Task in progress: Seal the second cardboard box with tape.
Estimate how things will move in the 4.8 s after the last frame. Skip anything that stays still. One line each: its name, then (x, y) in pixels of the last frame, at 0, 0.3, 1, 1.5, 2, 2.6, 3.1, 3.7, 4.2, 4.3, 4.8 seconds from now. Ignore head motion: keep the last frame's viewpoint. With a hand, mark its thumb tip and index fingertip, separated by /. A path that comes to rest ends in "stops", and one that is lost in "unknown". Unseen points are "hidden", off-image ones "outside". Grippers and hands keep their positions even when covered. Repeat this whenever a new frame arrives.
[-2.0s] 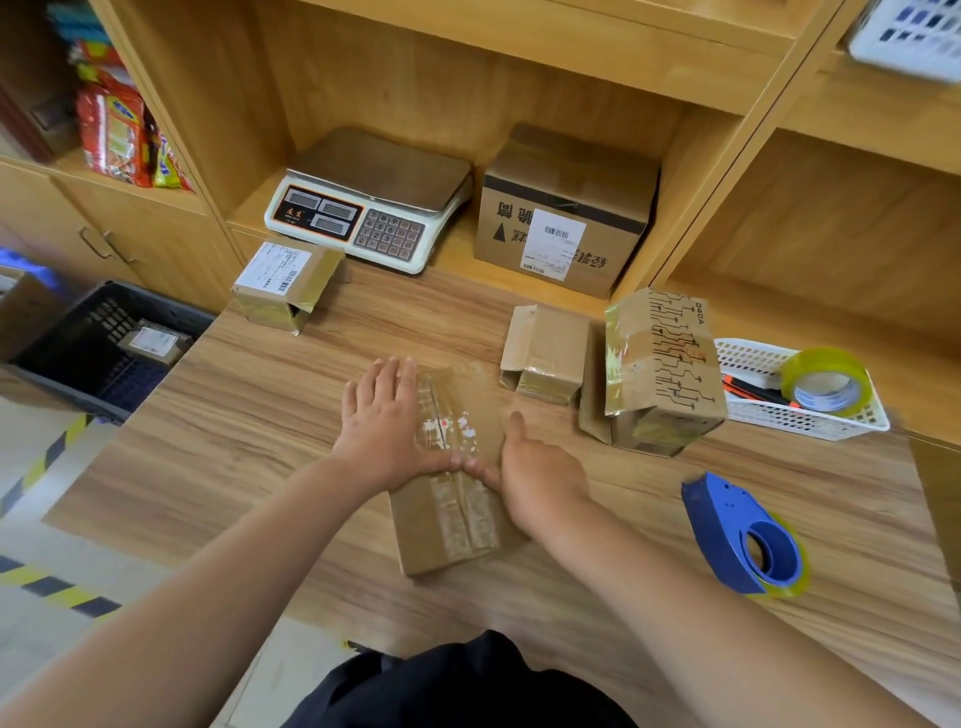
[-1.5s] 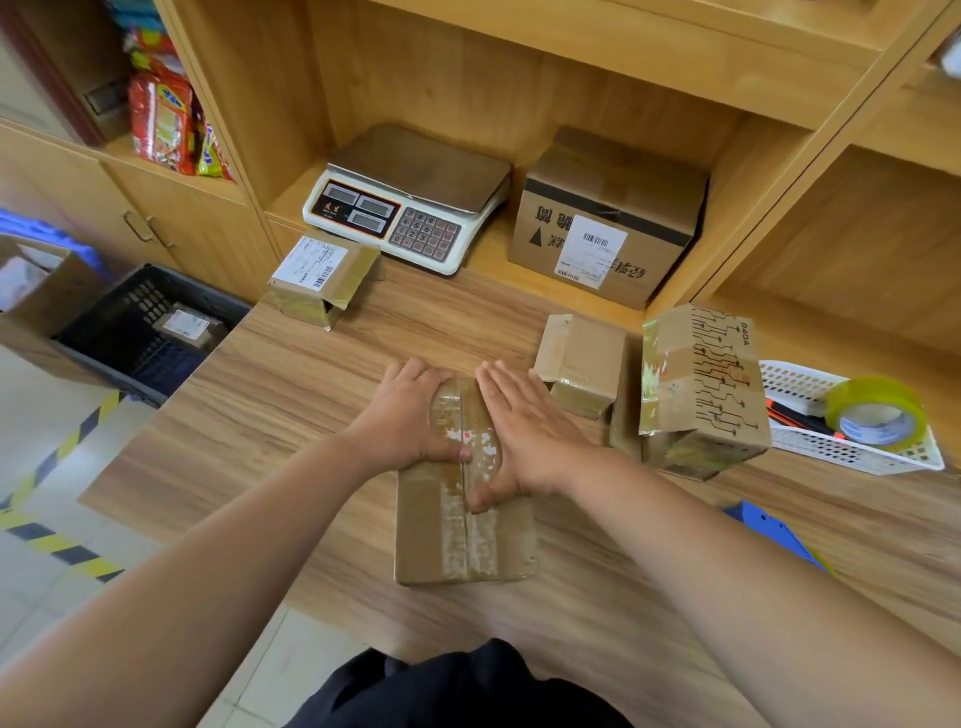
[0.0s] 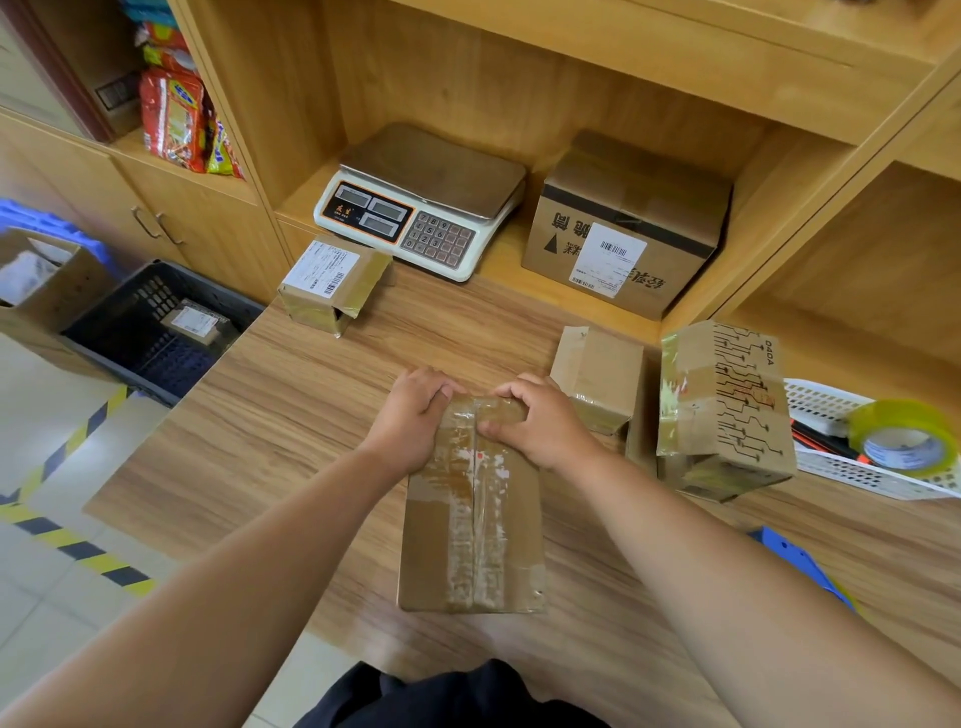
taped cardboard box with red print and shipping label: (473, 504) (472, 506) (471, 506) (475, 506) (466, 505) (465, 505) (463, 505) (460, 503) (481, 420) (482, 406) (473, 408)
left hand: (447, 386)/(467, 392) (426, 385)/(449, 365) (409, 389)/(427, 360) (427, 388)/(437, 370) (428, 382)/(453, 392) (457, 441)/(445, 401) (455, 398)/(429, 407) (432, 376)/(419, 424) (454, 333)/(422, 364) (458, 363)/(432, 374) (470, 428)/(435, 311)
right hand: (471, 423)/(483, 394) (472, 396)/(484, 404) (444, 391)/(494, 406) (478, 413)/(486, 400) (484, 389)/(487, 411) (484, 391)/(487, 410) (483, 392)/(487, 410) (519, 394)/(511, 442) (556, 339)/(544, 366) (539, 366)/(535, 384) (464, 427)/(548, 326)

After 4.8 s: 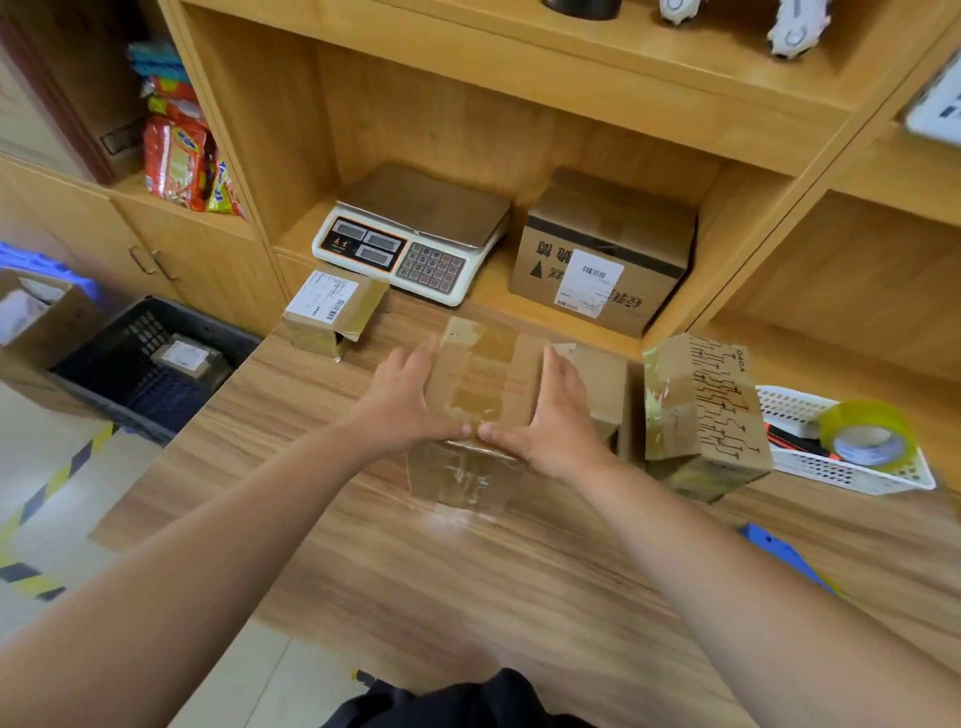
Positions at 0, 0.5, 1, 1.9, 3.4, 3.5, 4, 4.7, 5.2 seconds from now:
taped cardboard box with red print and shipping label: (476, 414) (474, 403) (475, 399) (475, 391) (446, 409) (445, 411) (437, 409) (423, 391) (380, 415)
left hand: (473, 432)/(437, 328) (473, 426)/(473, 311) (490, 368)/(484, 304) (473, 310)/(480, 318) (441, 391)/(436, 363) (460, 423)/(452, 356) (451, 438)/(439, 360) (427, 435)/(405, 382) (386, 408)/(329, 312)
right hand: (469, 430)/(540, 337) (463, 404)/(522, 310) (479, 342)/(510, 322) (463, 395)/(512, 310) (521, 354)/(535, 388) (510, 363)/(519, 361) (442, 399)/(465, 379) (466, 371)/(479, 396) (399, 385)/(428, 346)

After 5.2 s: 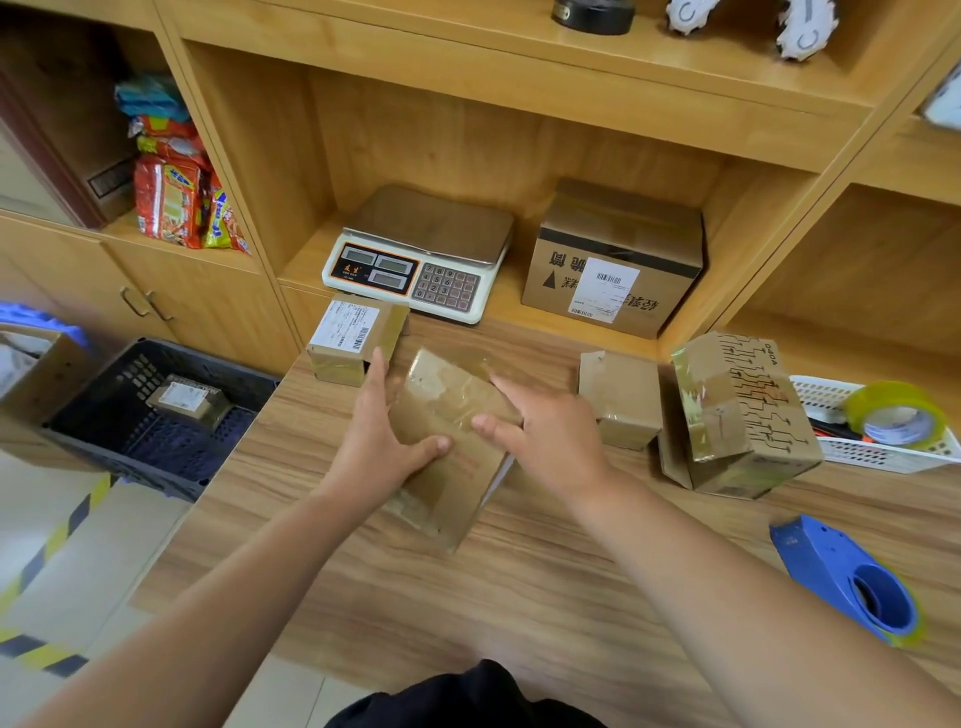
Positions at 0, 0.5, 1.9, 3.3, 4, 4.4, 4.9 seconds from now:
taped cardboard box with red print and shipping label: (447, 446) (477, 421) (471, 403) (466, 409) (481, 405) (478, 419) (467, 415)
left hand: (451, 438)/(381, 345) (469, 460)/(421, 370) (473, 399)/(443, 350) (432, 376)/(392, 398) (426, 386)/(414, 378) (397, 415)/(389, 383) (394, 428)/(392, 420)
right hand: (470, 413)/(488, 370) (486, 449)/(490, 404) (472, 386)/(529, 320) (516, 345)/(534, 357) (549, 377)/(549, 403) (545, 447)/(545, 423) (530, 445)/(520, 433)

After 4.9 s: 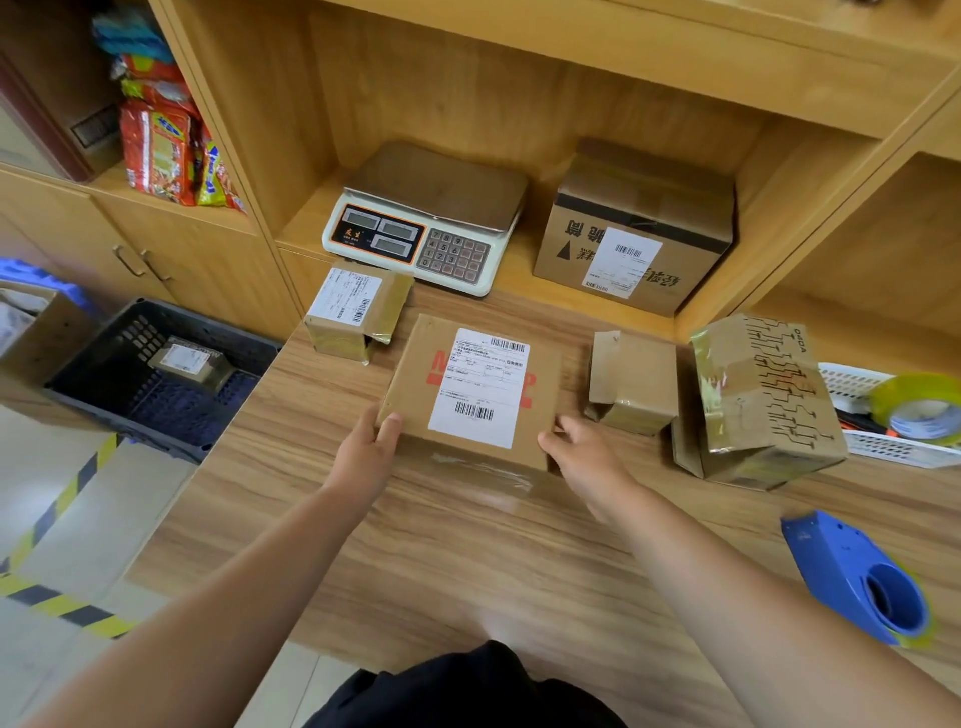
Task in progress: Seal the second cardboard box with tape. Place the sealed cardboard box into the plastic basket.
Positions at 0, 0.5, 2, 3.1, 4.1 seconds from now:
taped cardboard box with red print and shipping label: (473, 399) (477, 398) (277, 594) outside outside
left hand: (395, 412)/(394, 402) (421, 399)/(409, 388) (113, 708)/(41, 620) outside outside
right hand: (538, 434)/(529, 421) (530, 407)/(530, 409) (369, 614)/(347, 574) outside outside

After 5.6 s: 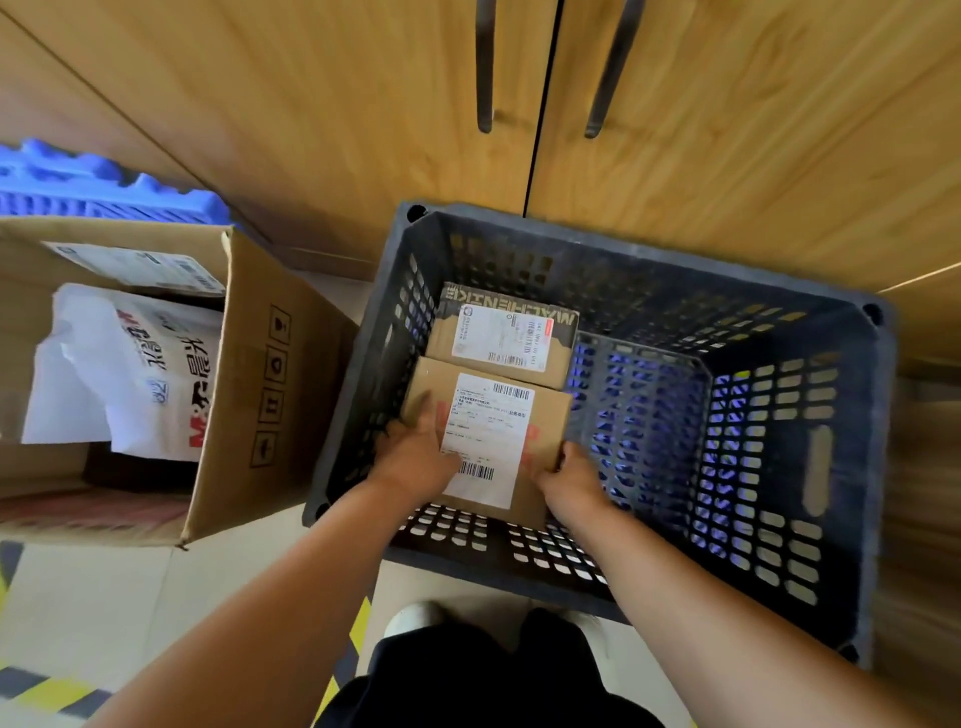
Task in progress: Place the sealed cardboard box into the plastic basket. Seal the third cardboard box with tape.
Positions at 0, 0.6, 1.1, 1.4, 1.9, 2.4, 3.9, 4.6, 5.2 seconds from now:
left hand: (455, 456)/(426, 387) (480, 455)/(471, 393) unknown
right hand: (528, 460)/(541, 448) (566, 468)/(569, 445) unknown

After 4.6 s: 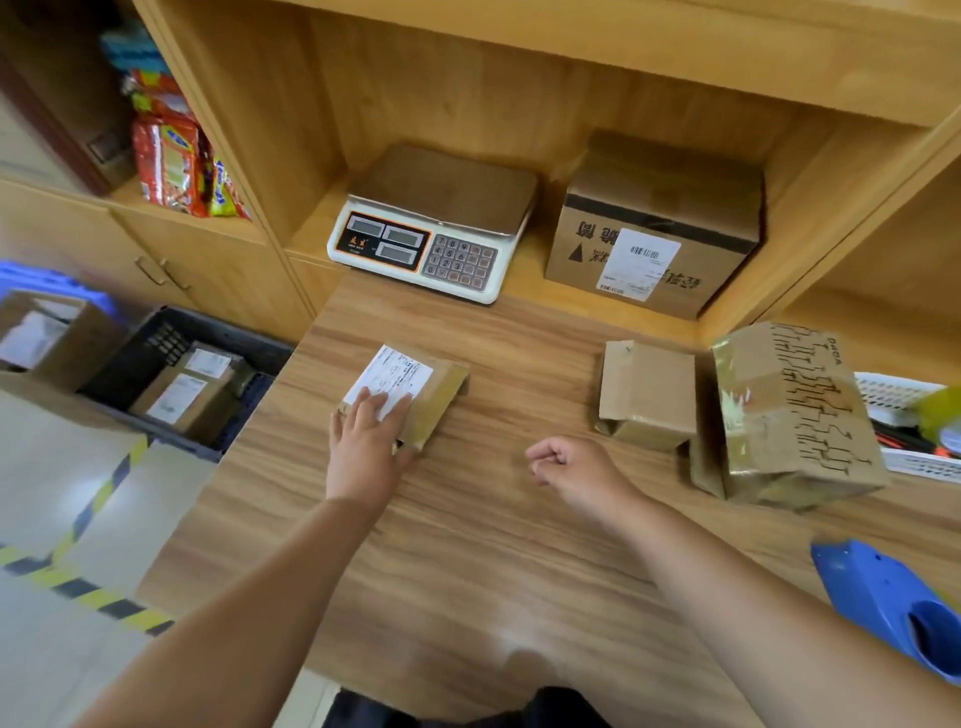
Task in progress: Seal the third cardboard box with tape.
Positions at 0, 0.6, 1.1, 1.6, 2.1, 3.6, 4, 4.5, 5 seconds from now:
small cardboard box with white label and yellowish tape: (402, 396) (454, 432) (497, 480) (512, 482) (529, 487) (505, 487) (495, 490) (505, 488) (510, 489)
left hand: (412, 440)/(403, 393) (400, 428)/(413, 439) (439, 453)/(432, 425) (444, 542)/(462, 489) (487, 550)/(501, 485) (491, 529)/(507, 535) (487, 535)/(507, 536) (482, 546)/(513, 521) (480, 507)/(498, 470)
right hand: (535, 470)/(524, 464) (532, 443)/(545, 416) (544, 469)/(558, 503) (549, 483)/(554, 514) (599, 512)/(559, 425) (541, 499)/(528, 476) (540, 527)/(514, 494) (570, 513)/(549, 470) (553, 532)/(543, 492)

